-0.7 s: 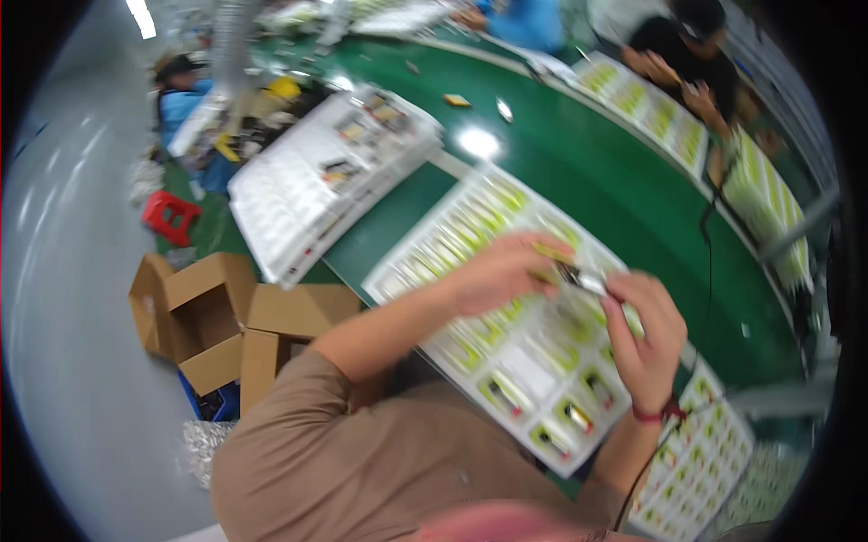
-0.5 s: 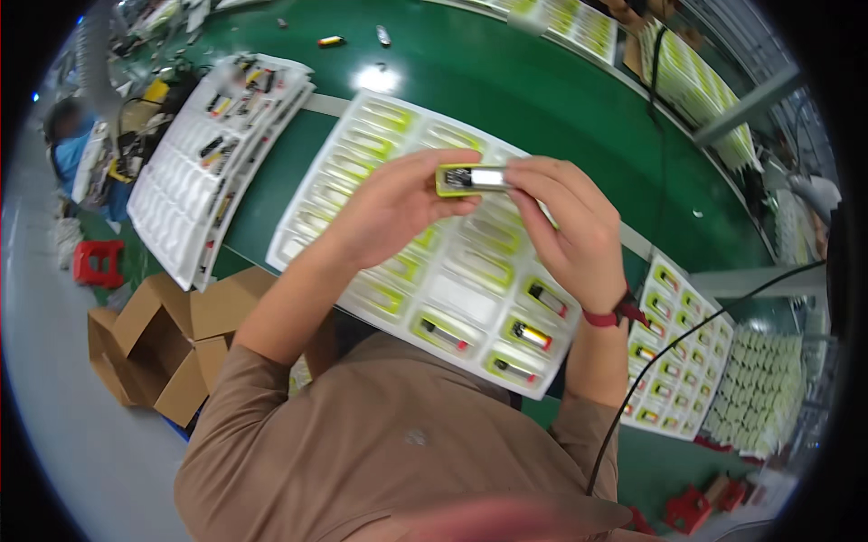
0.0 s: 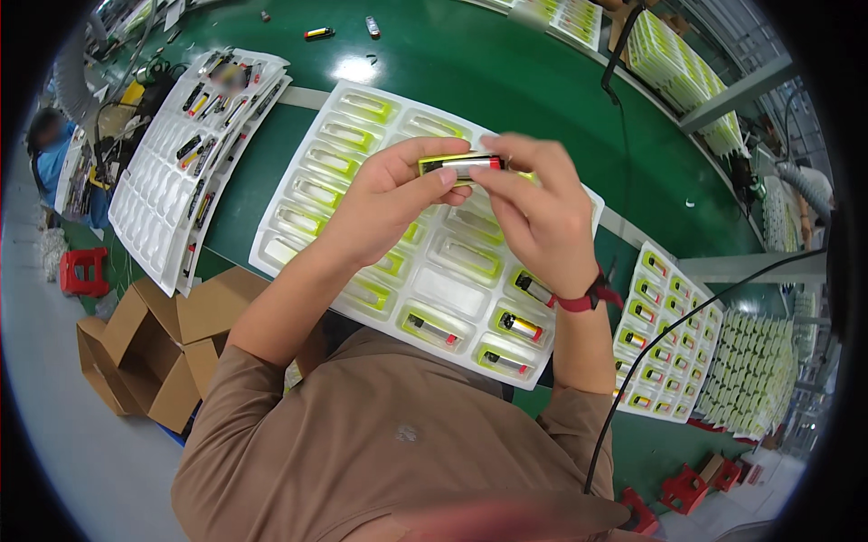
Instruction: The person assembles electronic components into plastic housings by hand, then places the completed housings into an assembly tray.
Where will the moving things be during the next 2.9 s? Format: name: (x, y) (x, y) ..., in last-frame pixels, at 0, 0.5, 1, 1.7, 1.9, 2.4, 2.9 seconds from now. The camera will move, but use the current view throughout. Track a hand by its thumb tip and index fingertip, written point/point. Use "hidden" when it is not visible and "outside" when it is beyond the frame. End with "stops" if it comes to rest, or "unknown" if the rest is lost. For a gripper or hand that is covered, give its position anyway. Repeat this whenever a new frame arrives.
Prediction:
green and clear plastic housing: (454, 168) (452, 167) (458, 156) (455, 181) (453, 190) (453, 203) (446, 302)
silver battery component with red end: (465, 165) (455, 169) (464, 158) hidden hidden hidden (453, 306)
left hand: (450, 171)/(468, 148) (438, 168)/(459, 147) (445, 157)/(466, 136) (426, 186)/(457, 159) (418, 191)/(451, 165) (430, 229)/(447, 192) (436, 306)/(440, 292)
right hand: (495, 181)/(492, 153) (472, 189)/(468, 154) (479, 170)/(475, 143) (494, 208)/(489, 168) (487, 212)/(471, 170) (483, 231)/(481, 195) (504, 144)/(500, 132)

